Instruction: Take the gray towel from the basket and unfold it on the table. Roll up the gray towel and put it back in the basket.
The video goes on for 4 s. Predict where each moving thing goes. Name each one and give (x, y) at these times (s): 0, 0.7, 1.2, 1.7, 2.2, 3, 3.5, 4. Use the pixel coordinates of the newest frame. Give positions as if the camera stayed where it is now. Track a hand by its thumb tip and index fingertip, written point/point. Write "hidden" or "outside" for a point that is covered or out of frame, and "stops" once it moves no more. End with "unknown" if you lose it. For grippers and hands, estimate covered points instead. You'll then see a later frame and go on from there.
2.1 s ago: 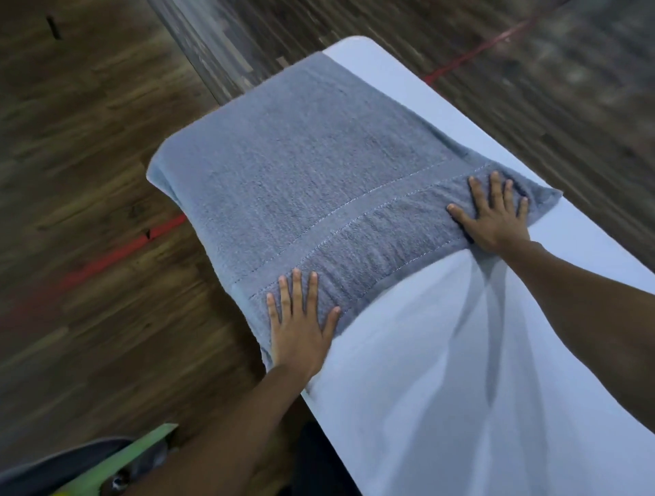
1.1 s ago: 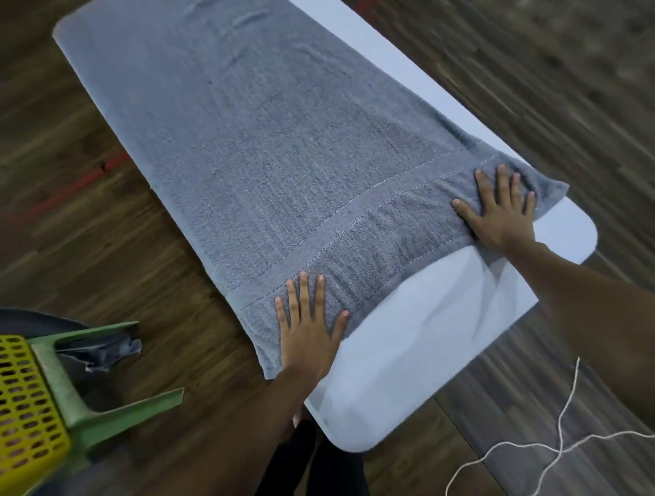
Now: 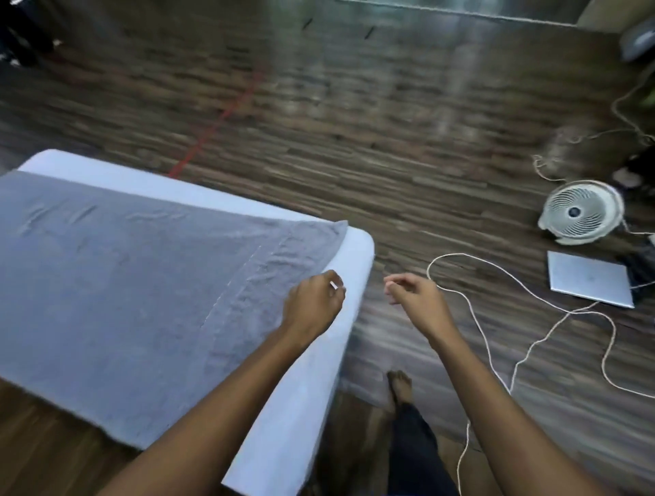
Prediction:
gray towel: (102, 281) (102, 281) (102, 281) (102, 281) (124, 191) (130, 205) (167, 219) (170, 218)
left hand: (340, 285)/(342, 286) (455, 166)/(456, 167) (364, 108)/(367, 107) (253, 165)/(252, 164) (283, 222)/(272, 223) (324, 226)/(313, 233) (313, 230)/(315, 230) (321, 219)/(311, 225)
right hand: (388, 288)/(382, 286) (490, 171)/(488, 165) (397, 95)/(393, 94) (255, 133)/(253, 132) (236, 200)/(236, 208) (229, 220)/(229, 228) (289, 225)/(295, 233) (283, 231)/(288, 232)

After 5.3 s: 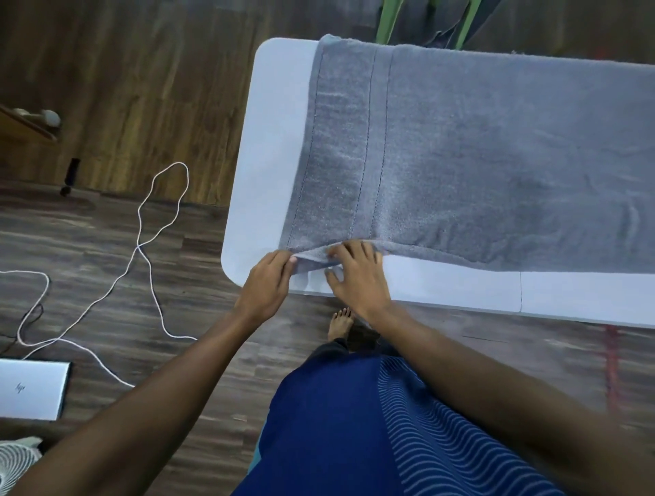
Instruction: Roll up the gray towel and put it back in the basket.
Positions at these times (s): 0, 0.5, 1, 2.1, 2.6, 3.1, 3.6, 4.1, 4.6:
gray towel: (512, 159) (492, 162) (536, 163) (588, 177) (646, 193) (640, 206) outside outside outside
left hand: (291, 258)/(291, 267) (291, 259)/(288, 268) (296, 259)/(292, 267) (447, 306)/(436, 310) (505, 334)/(505, 327) (569, 342)/(557, 332) (621, 347)/(608, 325) (648, 353)/(647, 334) outside
right hand: (332, 270)/(334, 257) (362, 250)/(354, 236) (408, 259)/(402, 245) (474, 309)/(477, 304) (525, 341)/(538, 337) (569, 348)/(591, 345) (653, 337)/(654, 334) outside outside

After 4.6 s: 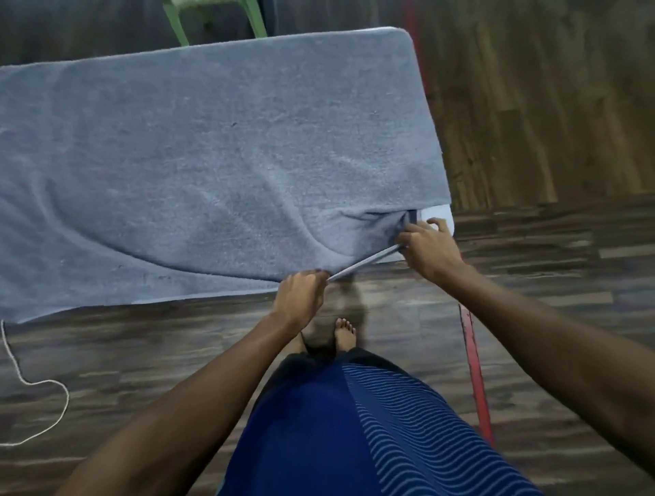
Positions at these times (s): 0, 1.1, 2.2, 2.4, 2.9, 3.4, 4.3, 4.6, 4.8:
gray towel: (225, 164) (256, 163) (295, 147) stops
left hand: (321, 281)/(325, 281) (400, 268)/(397, 274) (126, 298)/(134, 296) outside outside outside outside outside outside
right hand: (406, 251)/(403, 249) (449, 270)/(445, 263) (186, 259)/(184, 263) (36, 312)/(38, 315) outside outside outside outside outside

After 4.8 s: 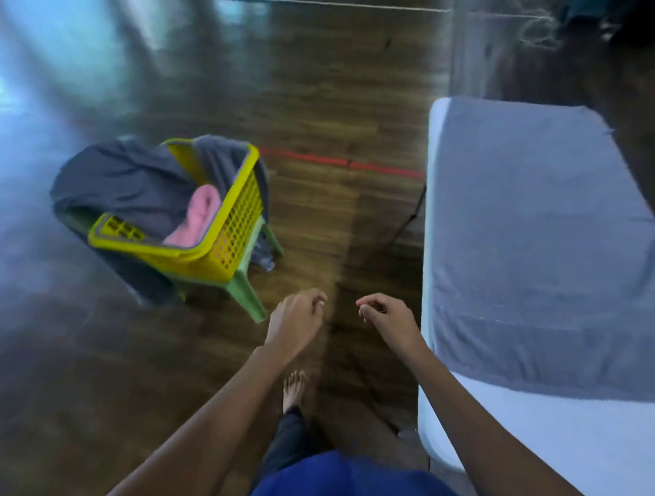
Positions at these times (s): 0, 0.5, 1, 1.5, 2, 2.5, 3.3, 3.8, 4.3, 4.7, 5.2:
gray towel: (537, 220) (537, 220) (537, 220) (516, 206) (515, 185) (511, 156) (518, 150) (519, 178) (521, 171) (534, 159) (583, 229)
left hand: (318, 303)/(326, 298) (375, 173)/(382, 177) (435, 113)/(440, 119) (430, 102)/(445, 104) (436, 100)/(441, 104) (422, 99)/(424, 100) (457, 151)/(455, 165) (435, 224)/(444, 230) (417, 225)/(420, 229) (445, 244)/(443, 249) (554, 398)/(554, 404)
right hand: (363, 307)/(356, 306) (405, 192)/(402, 189) (446, 143)/(444, 143) (441, 139)/(446, 141) (441, 142)/(444, 142) (424, 140)/(426, 140) (436, 208)/(439, 206) (434, 300)/(453, 299) (411, 304)/(416, 301) (442, 304)/(445, 303) (563, 471)/(562, 459)

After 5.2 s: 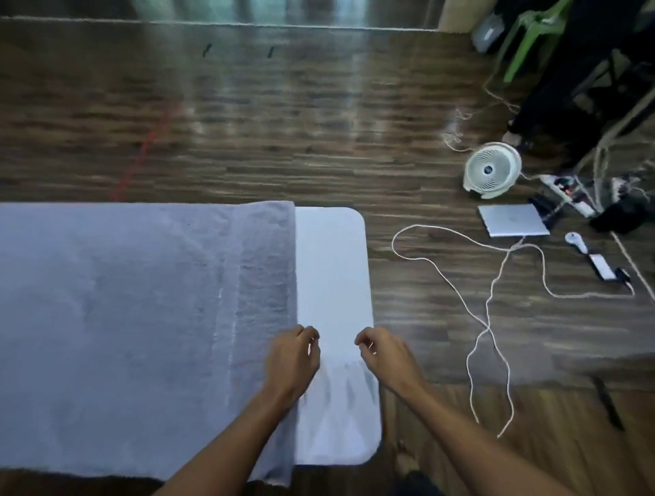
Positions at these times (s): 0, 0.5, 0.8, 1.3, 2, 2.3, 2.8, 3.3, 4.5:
gray towel: (128, 332) (128, 332) (128, 332) (130, 274) (131, 261) (118, 263) (128, 268) (131, 265) (141, 269)
left hand: (310, 344)/(314, 342) (294, 355)/(299, 352) (277, 392)/(277, 387) (305, 419)/(279, 418) (298, 441)/(289, 434) (277, 445)/(268, 439) (289, 430)/(270, 429) (287, 433)/(279, 429) (282, 419)/(270, 422)
right hand: (364, 346)/(356, 344) (356, 290)/(347, 296) (324, 268)/(316, 274) (305, 228)/(287, 235) (308, 222)/(299, 227) (288, 219)/(283, 221) (292, 227)/(283, 229) (292, 224)/(289, 231) (295, 227)/(288, 227)

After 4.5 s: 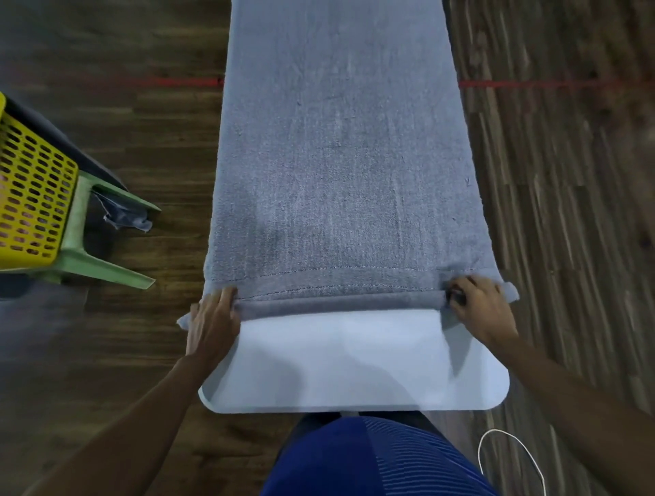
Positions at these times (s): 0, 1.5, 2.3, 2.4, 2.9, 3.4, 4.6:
left hand: (230, 311)/(231, 299) (241, 311)/(243, 303) (243, 316)/(248, 310) (247, 311)/(248, 315) (248, 316)/(251, 298) (244, 307)/(239, 308) (254, 302)/(253, 305)
right hand: (459, 303)/(457, 293) (447, 307)/(443, 300) (446, 307)/(440, 298) (443, 302)/(442, 299) (446, 307)/(441, 285) (445, 303)/(448, 295) (444, 299)/(442, 294)

